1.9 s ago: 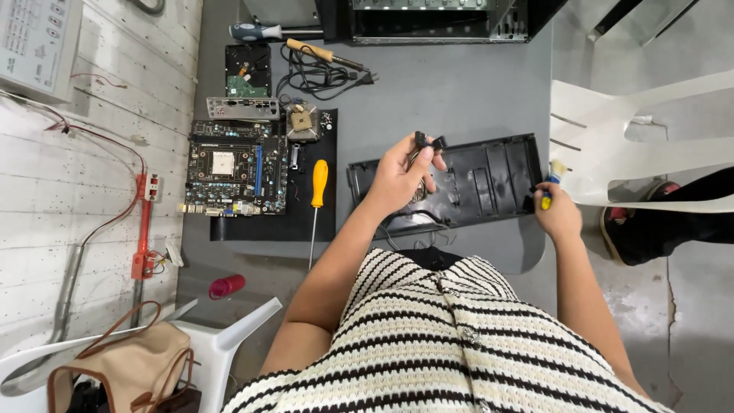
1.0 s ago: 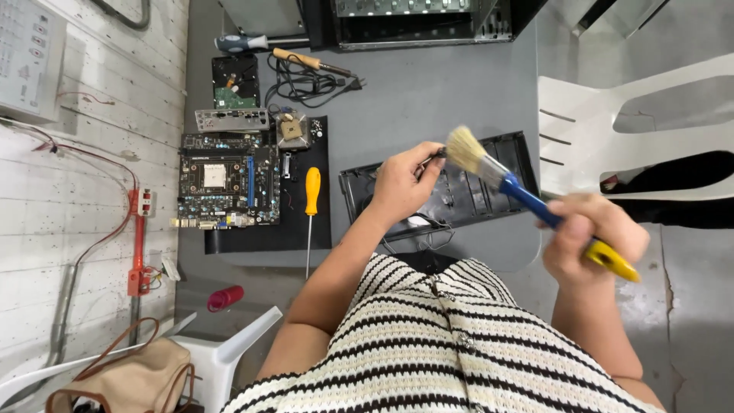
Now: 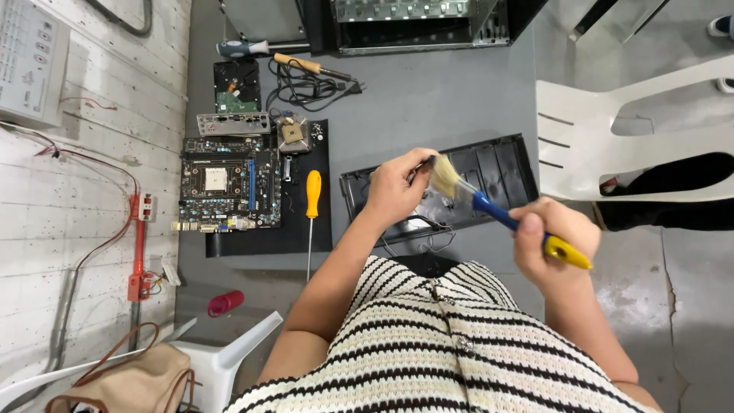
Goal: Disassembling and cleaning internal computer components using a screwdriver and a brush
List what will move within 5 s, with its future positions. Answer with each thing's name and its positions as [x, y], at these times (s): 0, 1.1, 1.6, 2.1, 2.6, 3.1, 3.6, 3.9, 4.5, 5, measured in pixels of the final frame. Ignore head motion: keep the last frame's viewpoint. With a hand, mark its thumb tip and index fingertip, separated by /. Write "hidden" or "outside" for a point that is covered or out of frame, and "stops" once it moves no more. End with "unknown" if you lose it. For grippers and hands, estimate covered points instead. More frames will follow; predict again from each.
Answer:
blue and yellow paintbrush: [499, 212] [508, 207] [501, 214] [512, 221] [506, 219] [509, 221] [504, 219] [512, 220] [539, 183] [479, 201]
small green port board with ribbon cable: [419, 181] [414, 176] [415, 180] [416, 186] [420, 188] [420, 188] [418, 185] [419, 189] [417, 169] [415, 164]
left hand: [425, 168]/[439, 162] [420, 158]/[425, 149] [421, 165]/[426, 158] [422, 174]/[430, 165] [424, 176]/[437, 167] [419, 172]/[434, 164] [423, 169]/[434, 161] [420, 173]/[437, 164] [422, 149]/[428, 137] [398, 133]/[408, 126]
right hand: [527, 215]/[513, 219] [539, 212]/[522, 213] [536, 217]/[518, 220] [557, 235]/[532, 230] [542, 220]/[522, 229] [541, 217]/[526, 226] [539, 216]/[522, 222] [554, 231]/[533, 224] [577, 190]/[550, 183] [498, 202]/[477, 201]

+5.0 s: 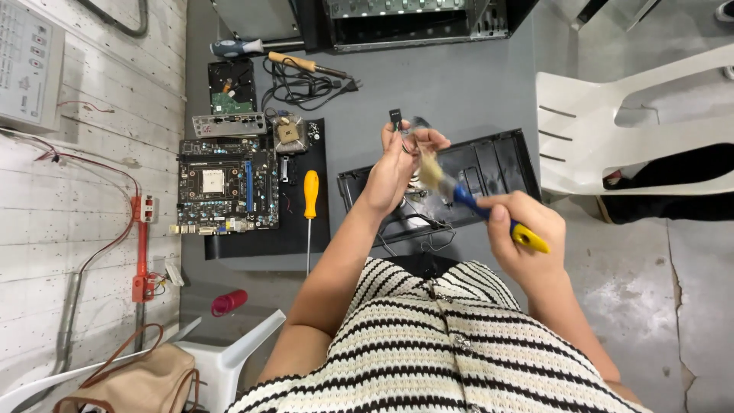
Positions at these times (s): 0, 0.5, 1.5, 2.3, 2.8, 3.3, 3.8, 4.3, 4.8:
blue and yellow paintbrush: [476, 204] [459, 199] [452, 195] [438, 187] [453, 183] [462, 182] [499, 169] [456, 178] [441, 185]
small green port board with ribbon cable: [412, 166] [395, 155] [375, 158] [381, 156] [391, 149] [392, 167] [408, 154] [370, 150] [380, 146]
left hand: [394, 135]/[404, 127] [386, 127]/[376, 118] [330, 126]/[346, 109] [297, 160]/[313, 129] [440, 177]/[428, 162] [420, 169]/[426, 174] [390, 149]/[412, 143] [376, 145]/[392, 131] [369, 148]/[389, 137]
right hand: [496, 206]/[475, 205] [480, 211]/[462, 205] [474, 192]/[454, 195] [429, 171]/[431, 165] [435, 174]/[439, 169] [431, 181]/[438, 182] [485, 157]/[487, 141] [465, 197]/[462, 190] [455, 216]/[456, 219]

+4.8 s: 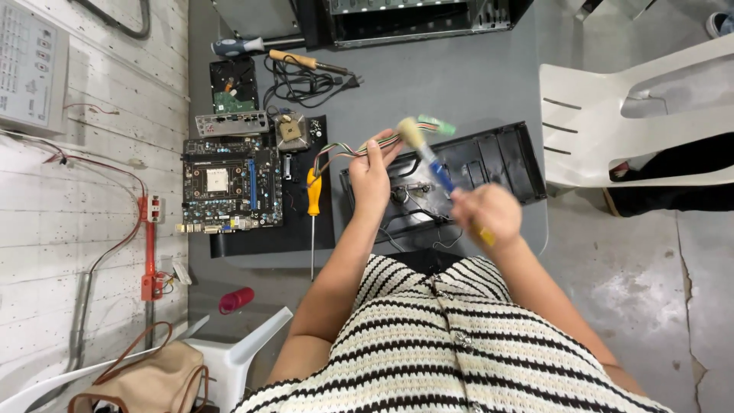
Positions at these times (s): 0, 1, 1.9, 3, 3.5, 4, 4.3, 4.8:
blue and yellow paintbrush: [444, 179] [485, 172] [497, 185] [478, 198] [470, 208] [465, 205] [445, 203] [527, 168]
small green port board with ribbon cable: [382, 141] [403, 128] [407, 153] [379, 161] [378, 163] [379, 167] [377, 162] [394, 147]
left hand: [371, 143]/[391, 132] [360, 135]/[377, 130] [414, 141]/[441, 132] [403, 147]/[417, 127] [397, 150]/[414, 129] [395, 152]/[412, 134] [377, 150]/[400, 132] [371, 135]/[398, 120]
right hand: [458, 210]/[459, 213] [489, 155]/[476, 137] [462, 185]/[459, 185] [432, 172]/[437, 159] [429, 179]/[419, 169] [437, 176]/[429, 160] [431, 158]/[430, 156] [461, 140]/[473, 140]

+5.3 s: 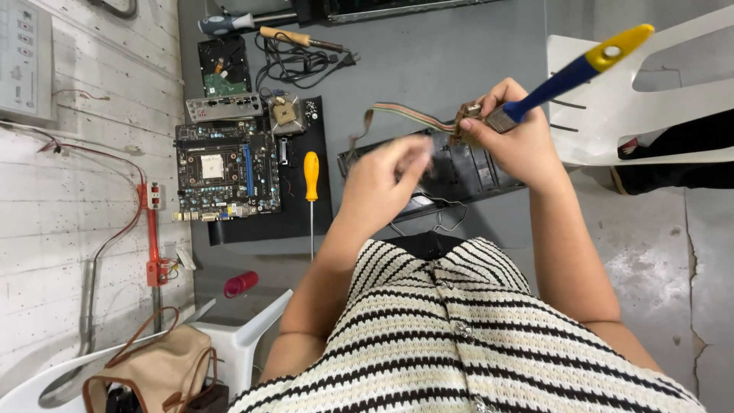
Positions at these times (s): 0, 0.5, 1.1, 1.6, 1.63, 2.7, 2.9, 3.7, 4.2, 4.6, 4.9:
blue and yellow paintbrush: [553, 87] [608, 97] [509, 157] [579, 137] [576, 135] [486, 155] [501, 144] [474, 178] [464, 153] [468, 146] [519, 173]
small green port board with ribbon cable: [415, 116] [437, 122] [428, 120] [392, 123] [389, 122] [385, 128] [380, 131] [380, 128] [359, 125] [338, 134] [229, 117]
left hand: [433, 161]/[435, 143] [432, 128]/[431, 137] [427, 135]/[426, 137] [382, 110]/[396, 129] [380, 110]/[392, 132] [378, 125]/[421, 108] [372, 129]/[396, 116] [373, 123]/[411, 105] [338, 123]/[373, 111] [303, 136]/[338, 126] [167, 142]/[203, 110]
right hand: [455, 123]/[484, 117] [559, 110]/[528, 108] [456, 134]/[460, 118] [512, 128]/[500, 124] [522, 126]/[504, 122] [427, 152]/[418, 142] [442, 129]/[432, 118] [419, 159]/[412, 136] [436, 133]/[432, 114] [445, 131]/[444, 120] [496, 153]/[495, 141]

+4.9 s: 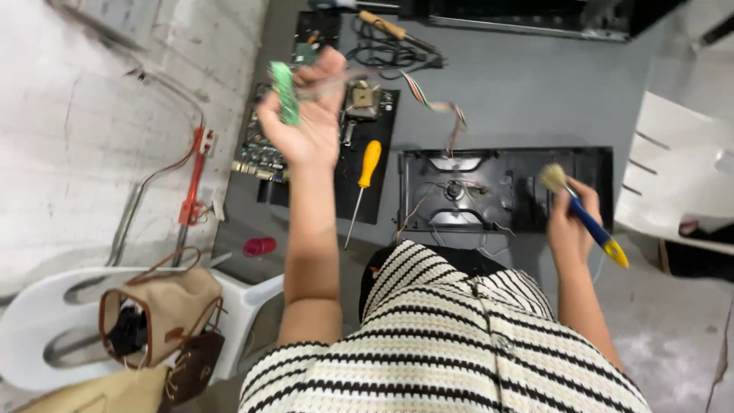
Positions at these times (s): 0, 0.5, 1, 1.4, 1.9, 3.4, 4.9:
blue and yellow paintbrush: [585, 218] [579, 246] [571, 249] [582, 243] [459, 189] [455, 171] [425, 156]
small green port board with ribbon cable: [327, 86] [292, 20] [353, 87] [339, 119] stops
left hand: [276, 93]/[317, 73] [299, 15]/[303, 22] [377, 111]/[375, 86] [449, 189]/[441, 172] [442, 204]/[441, 182] [458, 226]/[443, 184] [457, 223]/[445, 180]
right hand: [566, 192]/[568, 181] [564, 226]/[571, 215] [556, 232]/[564, 221] [578, 225]/[583, 231] [456, 196]/[450, 184] [453, 174]/[448, 172] [420, 162]/[427, 154]

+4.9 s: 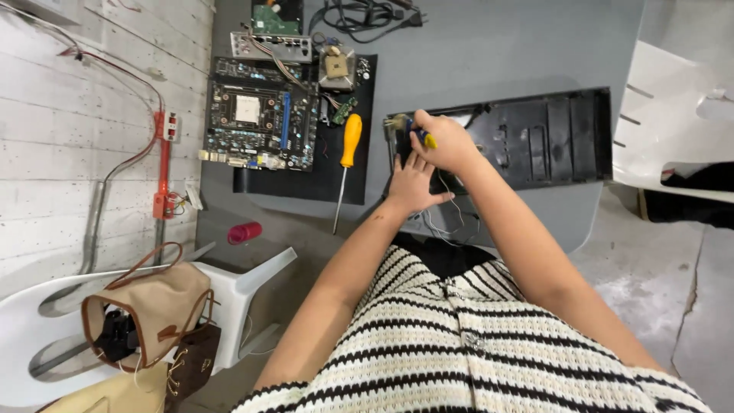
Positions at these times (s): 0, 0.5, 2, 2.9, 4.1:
blue and yellow paintbrush: [415, 131] [427, 121] [421, 130] [621, 169] [526, 149]
black computer case front panel: [499, 143] [499, 143] [499, 143] [508, 150] [514, 150]
left hand: [453, 198]/[437, 153] [452, 197]/[440, 154] [452, 198]/[440, 151] [403, 155]/[394, 137] [403, 153]/[396, 134]
right hand: [410, 138]/[417, 128] [425, 128]/[426, 122] [413, 138]/[416, 128] [628, 168]/[618, 161] [520, 166]/[518, 158]

